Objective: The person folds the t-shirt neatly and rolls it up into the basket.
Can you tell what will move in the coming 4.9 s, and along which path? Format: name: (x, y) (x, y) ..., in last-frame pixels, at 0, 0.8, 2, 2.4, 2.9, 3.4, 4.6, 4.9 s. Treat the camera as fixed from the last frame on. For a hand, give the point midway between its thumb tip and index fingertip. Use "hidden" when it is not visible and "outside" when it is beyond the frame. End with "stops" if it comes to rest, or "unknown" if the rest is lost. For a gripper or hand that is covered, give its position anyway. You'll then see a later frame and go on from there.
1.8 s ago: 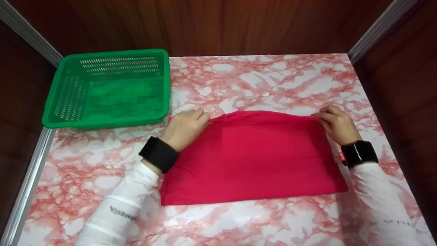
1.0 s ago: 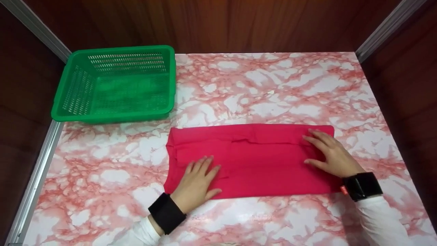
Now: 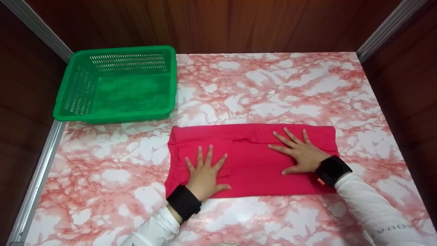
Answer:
red t-shirt: (253, 161) (257, 155) (261, 145) stops
left hand: (232, 169) (234, 156) (237, 139) (237, 135) (237, 129) (236, 127) (306, 201) (316, 202)

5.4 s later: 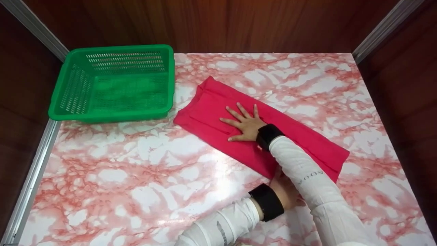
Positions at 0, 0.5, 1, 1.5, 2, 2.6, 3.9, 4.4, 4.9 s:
red t-shirt: (257, 143) (258, 140) (250, 137) (245, 132) (240, 127) (244, 128) (241, 125) (237, 122) (235, 119)
left hand: (310, 189) (248, 141) unknown

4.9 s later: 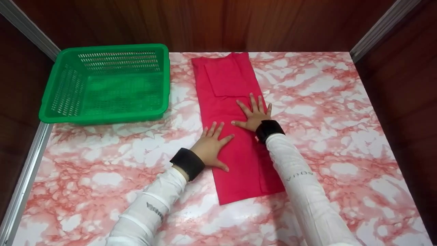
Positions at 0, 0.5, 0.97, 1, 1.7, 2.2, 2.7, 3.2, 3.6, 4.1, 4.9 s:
red t-shirt: (232, 120) (232, 116) (231, 114) (231, 114) (232, 116) (232, 116) (232, 116) (232, 116) (232, 117) (233, 116) (232, 106)
right hand: (238, 110) (236, 107) (235, 104) (235, 104) (235, 104) (250, 127) (256, 175) (264, 175) (262, 173) (262, 171) (266, 148)

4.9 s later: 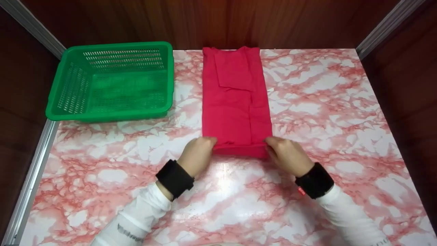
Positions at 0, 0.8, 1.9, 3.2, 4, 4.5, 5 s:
red t-shirt: (236, 103) (236, 100) (235, 99) (234, 96) (234, 110) (234, 123) (233, 124)
left hand: (214, 146) (217, 121) (228, 132) (269, 123) unknown
right hand: (270, 145) (263, 118) (257, 131) (208, 130) (265, 148) (267, 162) (273, 156)

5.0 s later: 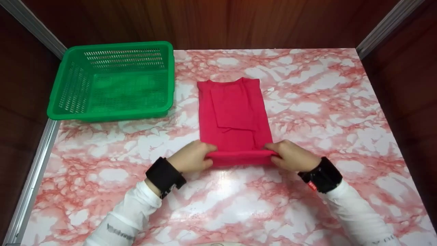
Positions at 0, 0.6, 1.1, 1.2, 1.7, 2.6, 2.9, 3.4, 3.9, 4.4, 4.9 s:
red t-shirt: (234, 123) (234, 120) (233, 118) (233, 118) (233, 118) (233, 117) (233, 116) (232, 114) (231, 121) (232, 132) (232, 142)
left hand: (215, 158) (214, 129) (213, 123) (213, 122) (222, 126) (229, 143) (226, 138) (218, 138) (215, 147) (212, 160) (213, 170)
right hand: (273, 155) (268, 129) (260, 121) (259, 120) (257, 120) (255, 140) (257, 136) (257, 134) (258, 142) (259, 155) (264, 167)

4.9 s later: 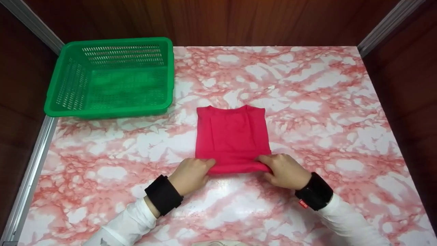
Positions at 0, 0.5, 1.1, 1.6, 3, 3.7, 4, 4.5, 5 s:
red t-shirt: (232, 141) (234, 150) (235, 144) (234, 136) (232, 134) (229, 139) (214, 129) (160, 88) (126, 68)
left hand: (212, 168) (219, 167) (213, 138) (209, 122) (204, 123) (203, 124) (186, 112) (129, 66) (95, 50)
right hand: (265, 166) (274, 168) (267, 136) (259, 115) (264, 122) (256, 121) (246, 111) (199, 74) (159, 60)

